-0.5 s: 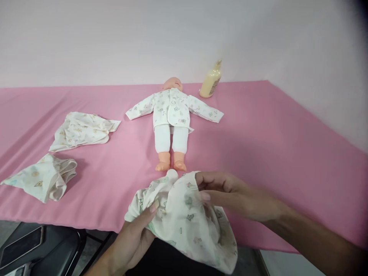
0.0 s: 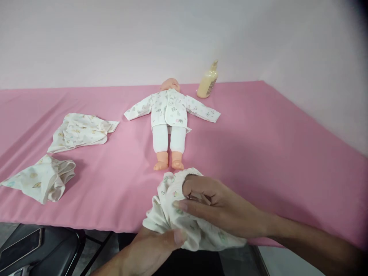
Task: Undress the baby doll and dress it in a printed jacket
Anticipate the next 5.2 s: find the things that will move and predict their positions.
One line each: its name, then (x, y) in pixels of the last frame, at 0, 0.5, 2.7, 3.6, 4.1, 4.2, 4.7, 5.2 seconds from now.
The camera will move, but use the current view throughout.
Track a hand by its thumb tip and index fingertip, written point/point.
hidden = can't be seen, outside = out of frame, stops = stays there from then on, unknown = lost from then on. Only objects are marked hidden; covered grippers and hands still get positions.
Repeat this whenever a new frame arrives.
white printed baby pants: (178, 213) (163, 210) (174, 218) (179, 215) (182, 212) (182, 211) (182, 198) (185, 197)
left hand: (182, 228)/(188, 195) (158, 193)/(165, 183) (126, 194)/(129, 189) (134, 185)/(138, 178) (140, 182)/(143, 172) (139, 181)/(143, 171) (144, 159)/(147, 151) (150, 149)/(153, 146)
right hand: (176, 204)/(197, 212) (180, 218)/(163, 192) unknown

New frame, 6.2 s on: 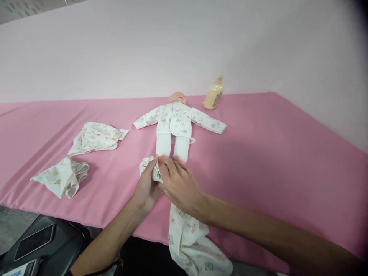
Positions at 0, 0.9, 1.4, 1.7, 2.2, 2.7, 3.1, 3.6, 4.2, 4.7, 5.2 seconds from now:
white printed baby pants: (183, 219) (182, 212) (181, 205) (181, 205) (182, 204) (183, 205) (183, 205) (181, 203) (182, 203) (183, 204) (185, 199)
left hand: (159, 157)/(164, 161) (165, 161)/(169, 157) (171, 168)/(171, 158) (173, 172)/(174, 167) (165, 185)/(170, 175) (151, 174)/(150, 162) (148, 165)/(153, 163) (155, 164)/(153, 158) (154, 162)/(151, 157) (173, 176)/(180, 165) (191, 165)/(182, 160)
right hand: (166, 177)/(161, 172) (169, 172)/(162, 158) (166, 172)/(164, 155) (168, 174)/(162, 149) (169, 173)/(155, 158) (169, 170)/(155, 157) (163, 168)/(154, 159) (167, 165)/(158, 154) (180, 170)/(179, 165) (194, 179)/(195, 177) (194, 165)/(198, 159)

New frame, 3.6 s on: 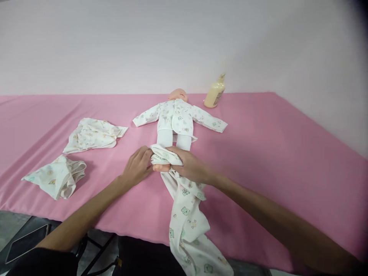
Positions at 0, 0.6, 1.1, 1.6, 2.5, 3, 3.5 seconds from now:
white printed baby pants: (184, 203) (186, 203) (188, 205) (189, 200) (190, 190) (188, 181) (193, 170)
left hand: (156, 163)/(154, 157) (155, 161)/(152, 156) (178, 177)/(185, 164) (196, 165)/(185, 159) (200, 153)/(189, 161) (189, 158)/(185, 162) (184, 158)/(182, 152)
right hand: (170, 164)/(160, 153) (184, 170)/(182, 164) (197, 179)/(198, 177) (199, 165)/(202, 158) (196, 167)/(193, 169) (193, 178)/(194, 176) (191, 140)/(195, 143)

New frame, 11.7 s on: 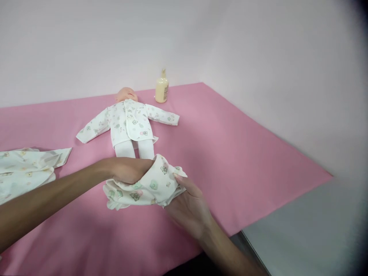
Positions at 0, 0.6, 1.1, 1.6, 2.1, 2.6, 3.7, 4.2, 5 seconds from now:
white printed baby pants: (149, 187) (142, 198) (146, 203) (143, 213) (144, 215) (146, 199) (139, 193) (155, 191) (158, 187)
right hand: (173, 173)/(166, 167) (171, 172)/(168, 182) (163, 188)/(156, 180) (158, 205)/(153, 187) (163, 204)/(154, 192) (174, 190)/(170, 178) (162, 168)/(156, 168) (167, 165)/(151, 167) (166, 170)/(157, 165)

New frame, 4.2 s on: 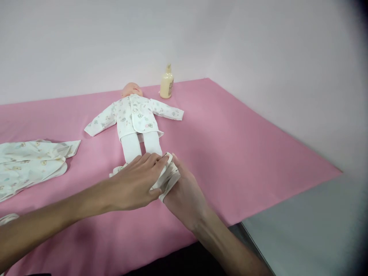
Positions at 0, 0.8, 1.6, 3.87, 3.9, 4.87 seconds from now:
white printed baby pants: (161, 178) (164, 175) (151, 173) (151, 150) (151, 150) (143, 158)
left hand: (162, 190)/(173, 163) (161, 181)/(165, 164) (147, 155)/(154, 151) (146, 155)/(148, 148) (147, 156)/(149, 149) (140, 136)/(145, 137)
right hand: (172, 153)/(157, 155) (171, 158)/(163, 155) (171, 164)/(161, 156) unknown

